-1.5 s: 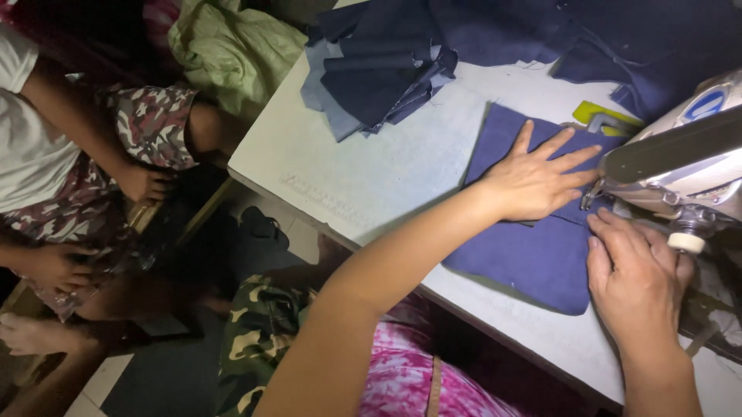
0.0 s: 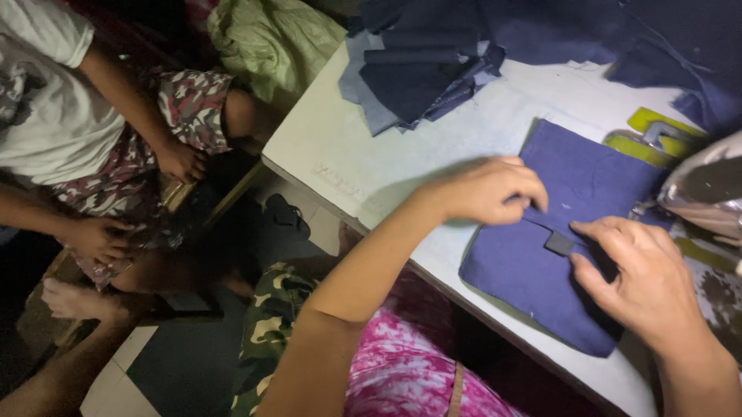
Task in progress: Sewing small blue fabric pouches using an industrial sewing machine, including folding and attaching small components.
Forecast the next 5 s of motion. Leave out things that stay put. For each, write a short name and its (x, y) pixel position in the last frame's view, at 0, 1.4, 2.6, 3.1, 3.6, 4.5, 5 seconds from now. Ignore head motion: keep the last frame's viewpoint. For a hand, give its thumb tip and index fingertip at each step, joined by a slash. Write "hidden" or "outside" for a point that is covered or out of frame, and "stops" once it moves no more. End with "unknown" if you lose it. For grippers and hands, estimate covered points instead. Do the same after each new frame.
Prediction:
blue fabric pouch with flap and black tab: (568, 232) (566, 221) (569, 224) (577, 223) (585, 227) (544, 249) (537, 248)
left hand: (512, 200)/(538, 209) (559, 216)/(559, 214) (559, 198)/(560, 195) (574, 223)/(580, 196) (567, 218)/(592, 216) (546, 213)/(539, 227) (542, 203)/(524, 219)
right hand: (577, 262)/(576, 230) (565, 240)/(576, 222) (599, 211)/(602, 198) (613, 215)/(611, 201) outside (573, 264)/(572, 253) (564, 227)/(568, 220)

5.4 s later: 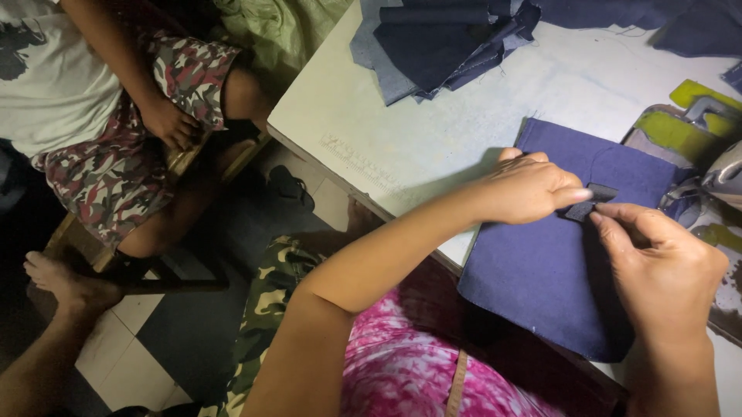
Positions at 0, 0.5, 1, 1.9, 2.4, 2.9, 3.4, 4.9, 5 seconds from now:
blue fabric pouch with flap and black tab: (568, 237) (573, 239) (579, 242) (588, 244) (595, 221) (573, 210) (545, 258) (534, 248) (535, 247)
left hand: (588, 192)/(555, 213) (566, 230)/(566, 223) (551, 238)/(574, 228) (583, 243)/(614, 206) (627, 228)/(629, 196) (604, 231)/(636, 187) (581, 279)/(590, 220) (578, 254)/(635, 240) (574, 252)/(635, 241)
right hand: (601, 215)/(604, 208) (636, 258)/(638, 244) (615, 250)/(600, 239) (701, 271)/(690, 245) (658, 252)/(665, 233) (697, 290)/(699, 258) (733, 349)/(739, 311) (616, 284)/(621, 275) (604, 289)/(608, 276)

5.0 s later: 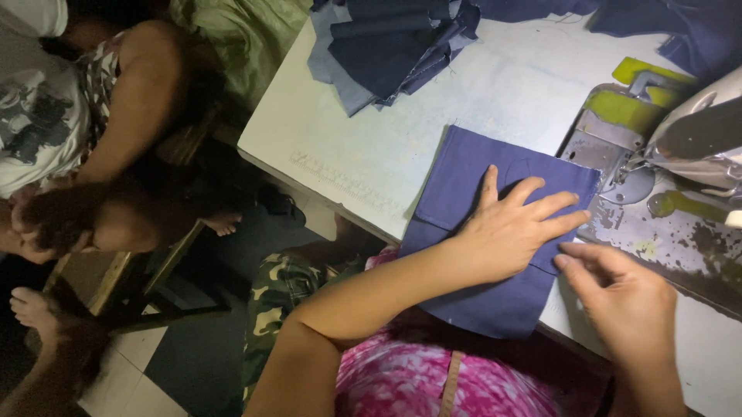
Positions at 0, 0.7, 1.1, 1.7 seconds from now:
blue fabric pouch with flap and black tab: (496, 232) (486, 231) (485, 228) (511, 251)
left hand: (533, 231)/(585, 214) (436, 162)/(435, 120) (439, 149)/(449, 130) (485, 246)/(514, 252)
right hand: (561, 263)/(565, 249) (551, 270)/(573, 187) (552, 269)/(576, 186) (579, 291)/(604, 206)

